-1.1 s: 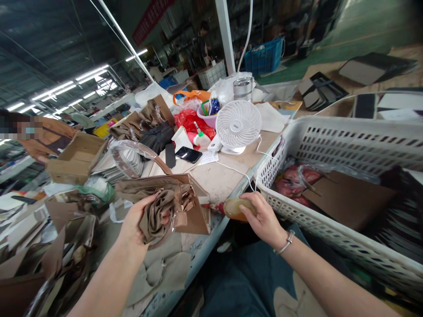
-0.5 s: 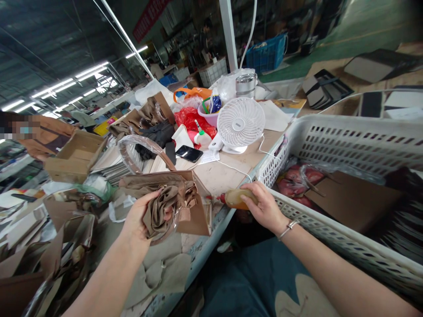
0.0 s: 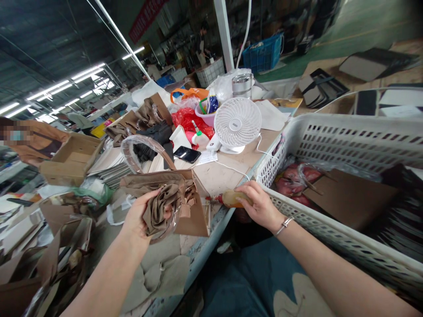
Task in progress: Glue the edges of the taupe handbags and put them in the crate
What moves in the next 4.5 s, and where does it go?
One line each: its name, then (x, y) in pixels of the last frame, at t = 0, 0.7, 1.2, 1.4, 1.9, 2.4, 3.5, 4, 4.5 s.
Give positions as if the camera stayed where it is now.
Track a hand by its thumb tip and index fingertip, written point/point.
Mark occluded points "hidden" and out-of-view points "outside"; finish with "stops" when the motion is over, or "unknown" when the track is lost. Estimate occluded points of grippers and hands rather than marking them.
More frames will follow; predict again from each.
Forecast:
glue bottle with red nozzle: (233, 199) (236, 189) (234, 198) (233, 191) (237, 192) (234, 191) (236, 175) (235, 177) (234, 191)
left hand: (162, 194)/(168, 191) (166, 188)/(174, 189) stops
right hand: (241, 197)/(236, 193) (246, 192)/(240, 187) (240, 196)/(235, 191) (241, 191)/(237, 185) (245, 190)/(241, 185) (241, 188)/(238, 182) (243, 172)/(242, 167) (243, 175)/(243, 169) (238, 187)/(234, 182)

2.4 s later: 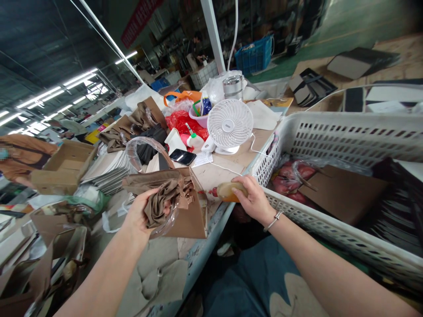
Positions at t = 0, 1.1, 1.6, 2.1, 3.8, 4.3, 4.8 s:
taupe handbag: (172, 202) hidden (175, 201) (175, 201) (105, 190) (173, 249) (162, 264)
glue bottle with red nozzle: (229, 192) (229, 177) (228, 178) (229, 192) (284, 220) outside (193, 311)
right hand: (235, 188)/(232, 183) (236, 173)/(234, 168) (236, 175)/(235, 170) (233, 188)/(229, 183) (288, 217)/(282, 209) outside (200, 297)/(195, 289)

